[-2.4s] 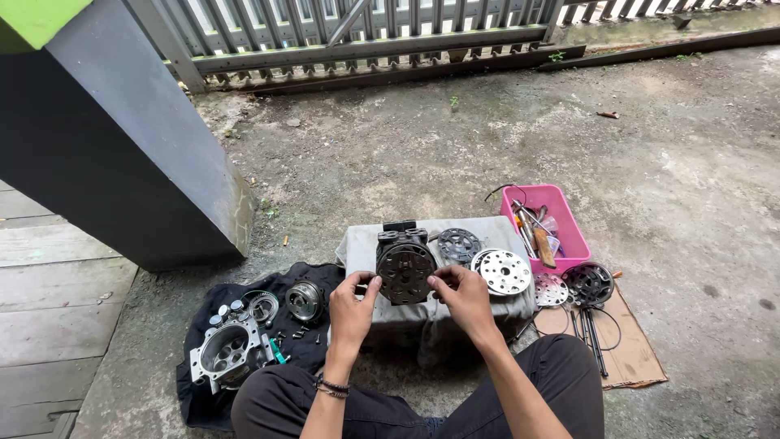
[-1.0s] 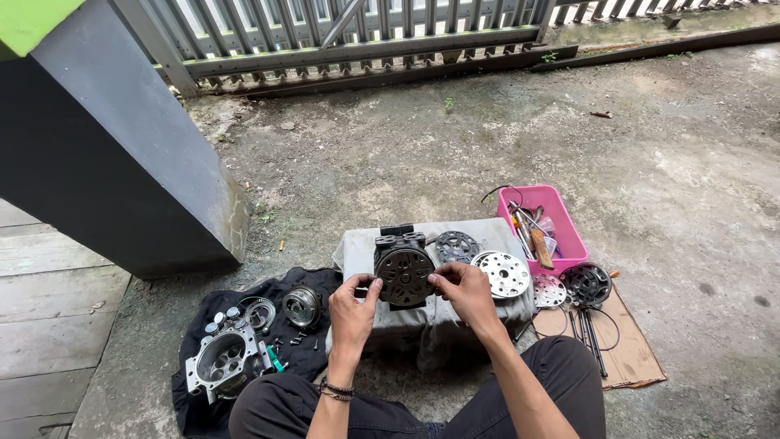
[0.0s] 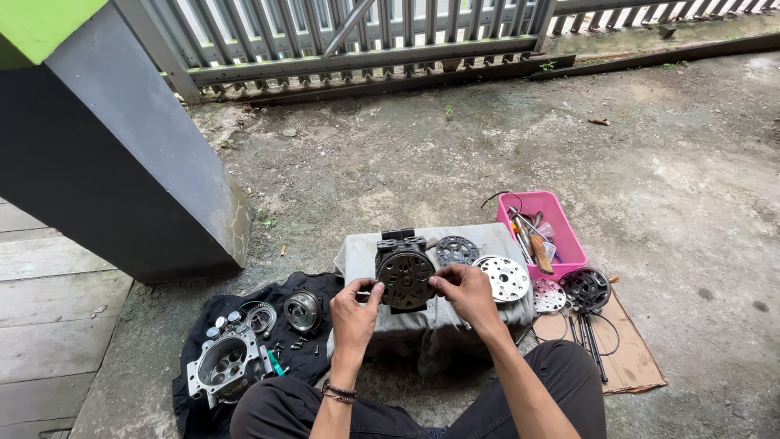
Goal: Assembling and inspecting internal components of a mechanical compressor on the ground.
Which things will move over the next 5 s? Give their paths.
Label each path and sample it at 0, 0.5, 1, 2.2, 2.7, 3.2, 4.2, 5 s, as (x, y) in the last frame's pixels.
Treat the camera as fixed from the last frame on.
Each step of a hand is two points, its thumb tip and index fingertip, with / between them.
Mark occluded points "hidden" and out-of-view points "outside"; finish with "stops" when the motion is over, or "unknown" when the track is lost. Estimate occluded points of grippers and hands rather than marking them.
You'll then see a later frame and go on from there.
left hand: (380, 288)/(378, 286) (379, 287)/(378, 287) (381, 288)/(375, 286) (395, 283)/(375, 262) (391, 280)/(381, 262) (372, 291)/(368, 294) (385, 269)/(388, 254) (410, 263)/(389, 262)
right hand: (431, 282)/(433, 280) (431, 282)/(433, 280) (431, 281)/(435, 283) (411, 285)/(421, 253) (413, 283)/(421, 255) stops

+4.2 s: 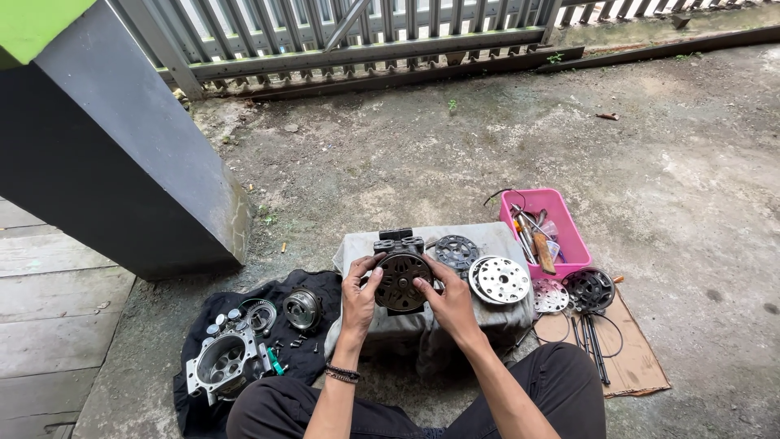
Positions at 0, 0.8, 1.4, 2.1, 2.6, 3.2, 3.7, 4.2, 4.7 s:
left hand: (382, 268)/(385, 253) (407, 262)/(386, 261) (358, 296)/(355, 305) (365, 310)/(367, 301) (410, 281)/(384, 240) (410, 279)/(393, 245) (339, 290)/(330, 270) (334, 312)/(337, 327) (342, 308)/(341, 299)
right hand: (414, 280)/(421, 256) (414, 282)/(422, 257) (416, 284)/(423, 256) (436, 353)/(460, 351) (451, 346)/(451, 344) (473, 341)/(474, 348) (482, 348)/(498, 348) (477, 348)/(481, 355) (476, 351)/(480, 356)

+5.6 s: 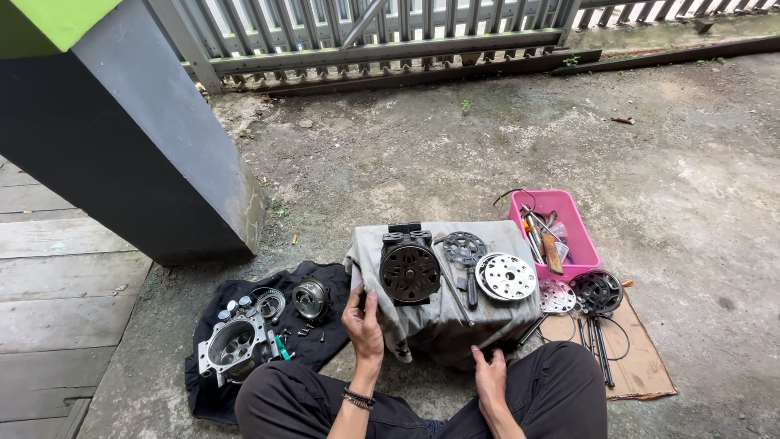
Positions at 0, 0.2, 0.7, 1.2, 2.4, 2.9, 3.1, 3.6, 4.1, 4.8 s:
left hand: (375, 293)/(375, 280) (384, 292)/(386, 283) (394, 305)/(386, 290) (387, 295)/(377, 285) (391, 296)/(376, 279) (408, 314)/(389, 298) (412, 305)/(384, 287) (413, 306)/(380, 287) (386, 286)/(373, 276) (384, 272)/(383, 259)
right hand: (477, 349)/(483, 356) (475, 349)/(482, 358) (475, 349)/(482, 361) (473, 353)/(488, 358) (396, 247)/(400, 239) (401, 240)/(399, 238) stops

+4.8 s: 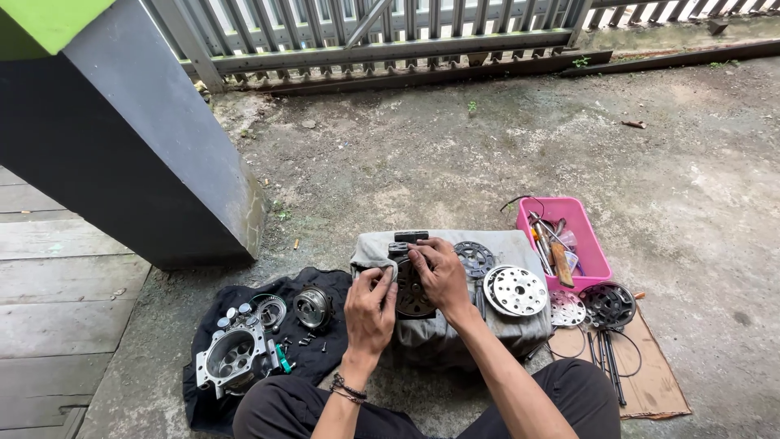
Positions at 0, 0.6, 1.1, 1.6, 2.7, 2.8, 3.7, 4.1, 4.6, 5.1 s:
left hand: (396, 282)/(395, 268) (388, 297)/(387, 284) (398, 279)/(397, 265) (390, 290)/(383, 280) (398, 320)/(394, 318) (401, 322)/(401, 315) (402, 314)/(395, 304) (403, 310)/(400, 313) (416, 314)/(401, 306) (388, 307)/(385, 302)

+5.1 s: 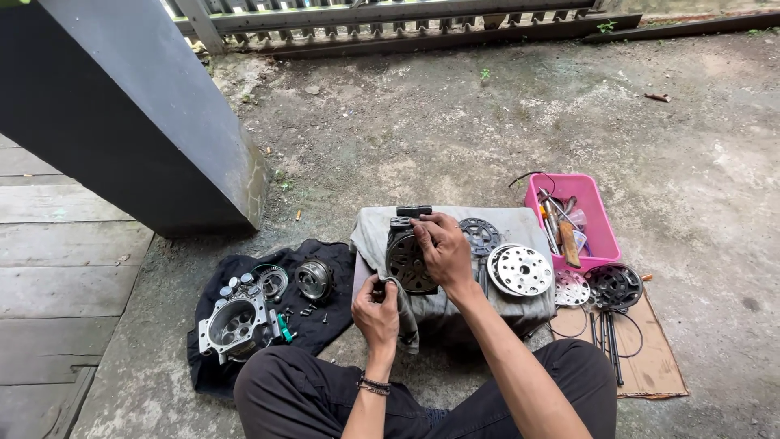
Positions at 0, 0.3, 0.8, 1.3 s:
left hand: (390, 282)/(386, 278) (347, 286)/(354, 281) (379, 292)/(373, 272) (404, 260)/(391, 248)
right hand: (415, 225)/(408, 223) (417, 227)/(409, 222) (427, 226)/(410, 224) (435, 222)/(407, 221)

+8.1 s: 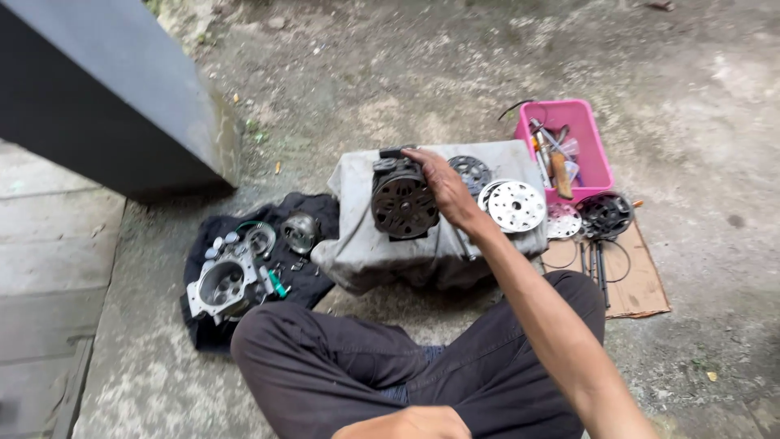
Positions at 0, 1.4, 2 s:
silver perforated valve plate: (516, 206) (526, 209) (469, 225)
left hand: outside (399, 321)/(397, 309) (450, 246)/(452, 235)
right hand: (427, 164)/(402, 155) (515, 239)/(538, 181) (458, 257)/(485, 190)

